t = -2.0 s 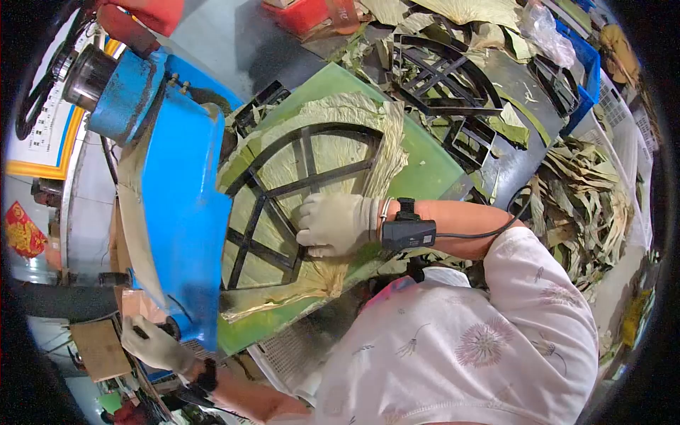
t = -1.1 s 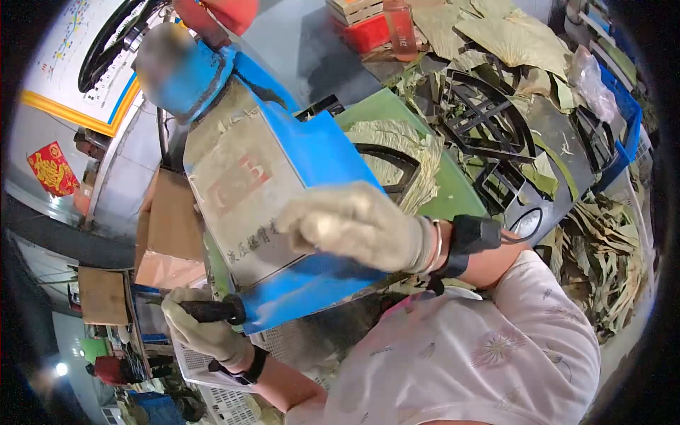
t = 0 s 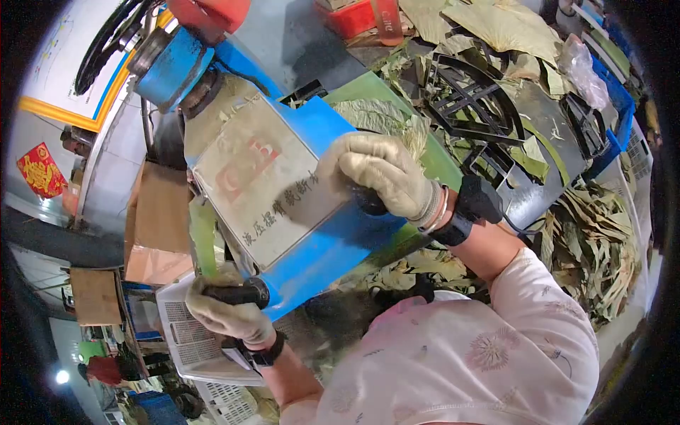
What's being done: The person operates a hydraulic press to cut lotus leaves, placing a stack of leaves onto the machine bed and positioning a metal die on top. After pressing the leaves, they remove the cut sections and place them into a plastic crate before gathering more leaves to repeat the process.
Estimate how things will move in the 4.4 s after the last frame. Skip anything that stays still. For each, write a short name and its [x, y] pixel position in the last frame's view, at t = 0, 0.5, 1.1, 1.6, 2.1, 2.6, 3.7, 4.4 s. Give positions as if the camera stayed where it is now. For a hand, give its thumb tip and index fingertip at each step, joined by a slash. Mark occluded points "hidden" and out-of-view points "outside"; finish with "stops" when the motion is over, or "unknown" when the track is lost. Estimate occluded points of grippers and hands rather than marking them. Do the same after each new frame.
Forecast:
blue hydraulic press swing arm: [276, 191] [239, 211] [192, 156] stops
large fan-shaped metal die: [372, 155] [372, 155] [372, 155] [372, 155] [328, 176] [320, 188] [330, 187] [542, 136]
left hand: [198, 292]/[206, 277] [144, 272]/[137, 271] [216, 314]/[207, 310] [230, 284]/[237, 269] [294, 247]/[282, 235] [340, 240]/[319, 219] [358, 273]/[326, 249] [350, 254]/[328, 230]
right hand: [346, 161]/[330, 179] [352, 259]/[328, 218] [336, 260]/[310, 249] [330, 259]/[293, 240] [516, 146]/[515, 112] [501, 178]/[500, 154] [379, 207]/[373, 205] [563, 178]/[563, 171]

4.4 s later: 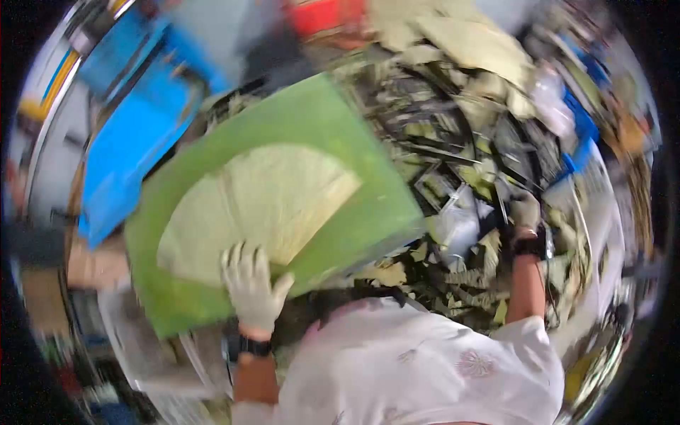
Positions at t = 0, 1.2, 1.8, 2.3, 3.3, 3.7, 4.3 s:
large fan-shaped metal die: [494, 154] [391, 187] [391, 187] hidden hidden hidden hidden
stack of dried lotus leaves: [258, 207] [241, 231] [227, 237] [233, 282] [241, 417] [220, 412] outside
left hand: [286, 274]/[262, 249] [248, 301]/[238, 284] [201, 342]/[202, 332] [211, 345]/[207, 335] outside outside outside
right hand: [514, 198]/[514, 191] [304, 226]/[307, 204] [169, 216]/[171, 188] [191, 272]/[179, 245] [178, 375]/[174, 364] [187, 392]/[186, 385] [199, 402]/[197, 396]

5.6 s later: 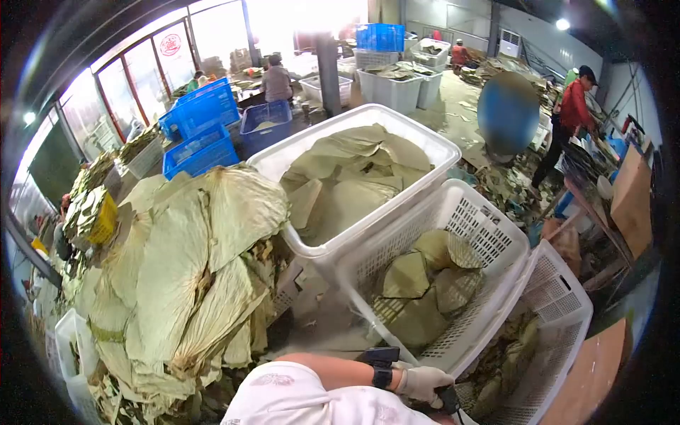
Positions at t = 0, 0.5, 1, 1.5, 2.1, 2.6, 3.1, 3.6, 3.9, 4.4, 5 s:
stack of dried lotus leaves: [170, 271] [170, 271] [170, 271] [170, 271] [177, 256] [172, 250] [150, 230] [142, 201] [354, 248] [483, 284] [514, 274]
left hand: [435, 402]/[449, 389] [424, 418]/[430, 402] [431, 417]/[432, 400] [388, 381]/[391, 358] [214, 281]/[204, 270] [185, 278]/[183, 274] [132, 269]/[131, 258] [101, 272]/[102, 260] [285, 306]/[283, 282] [452, 325]/[453, 286] [473, 325]/[479, 303]
right hand: [413, 369]/[416, 368] [397, 381]/[402, 378] [391, 389]/[397, 384] [373, 391]/[380, 383] [381, 404]/[384, 393] [368, 401]/[371, 393] [375, 392]/[376, 385] [285, 364]/[280, 339] [376, 325]/[355, 314] [475, 351]/[472, 329] [493, 366]/[490, 345]

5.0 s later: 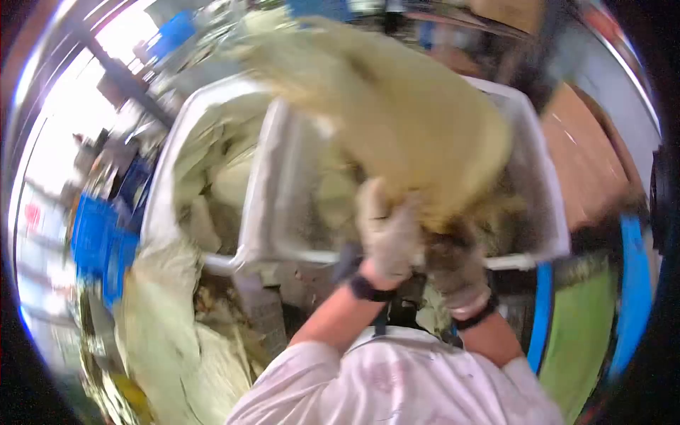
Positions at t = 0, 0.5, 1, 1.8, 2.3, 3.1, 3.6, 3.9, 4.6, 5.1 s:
stack of dried lotus leaves: [404, 122] [475, 160] [580, 222] [613, 281] [533, 349] [551, 358] [551, 360] [545, 358] stops
left hand: [408, 202]/[393, 178] [426, 209]/[408, 173] [561, 346]/[582, 309] [572, 325]/[583, 316] [533, 364]/[540, 353] [597, 320]/[602, 298] outside/[545, 420] outside/[546, 417] [529, 423]/[548, 417] [532, 421]/[548, 417]
right hand: [470, 218]/[446, 204] [498, 240]/[490, 221] [604, 357]/[616, 328] unknown

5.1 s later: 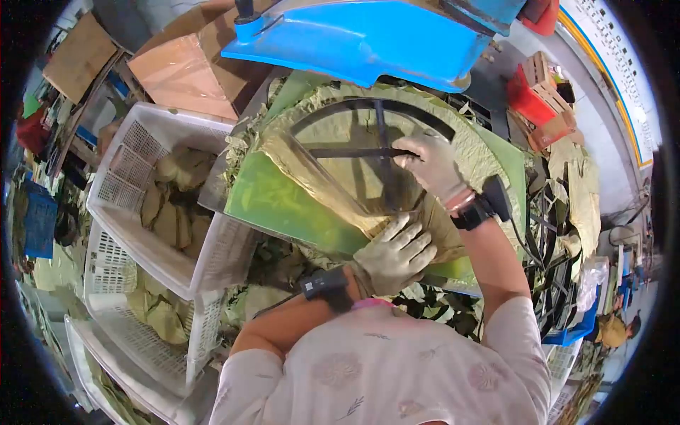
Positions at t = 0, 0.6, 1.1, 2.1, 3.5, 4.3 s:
blue hydraulic press swing arm: [361, 40] [361, 40] [361, 40] [361, 40] [361, 40] [391, 76]
wedge-shaped metal die: [367, 149] [412, 151] [412, 151] [384, 140] [336, 141] [336, 141]
wedge-shaped metal die: hidden [558, 222] [540, 218] [483, 180] [476, 181] [478, 185]
left hand: [421, 275]/[434, 248] [432, 277]/[434, 246] [433, 268]/[433, 243] [412, 206]/[408, 199] outside [262, 47]/[250, 26]
right hand: [398, 162]/[400, 150] [534, 228]/[540, 223] [540, 231]/[543, 229] [480, 196]/[488, 185] [477, 198]/[478, 191] [479, 199]/[485, 189]

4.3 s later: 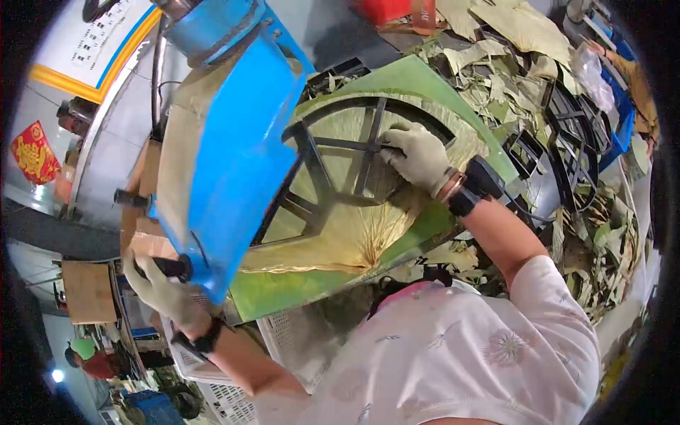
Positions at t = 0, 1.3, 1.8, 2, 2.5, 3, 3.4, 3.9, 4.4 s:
blue hydraulic press swing arm: [223, 165] [348, 145] [348, 127] [338, 133] [262, 187] [257, 186] [251, 185] [214, 129] [214, 129]
left hand: [145, 256]/[134, 246] [315, 256]/[310, 236] [329, 255]/[317, 230] [264, 286]/[256, 259] [150, 255]/[149, 244] [144, 250]/[149, 238] [127, 232]/[136, 225] [139, 265]/[139, 257] [248, 262]/[252, 256]
right hand: [385, 155]/[385, 140] [483, 66]/[460, 69] [485, 58]/[460, 66] [487, 74]/[454, 86] [233, 285]/[233, 294] [223, 286]/[219, 297] [348, 258]/[340, 228] [379, 235]/[358, 221] [381, 215]/[361, 205]

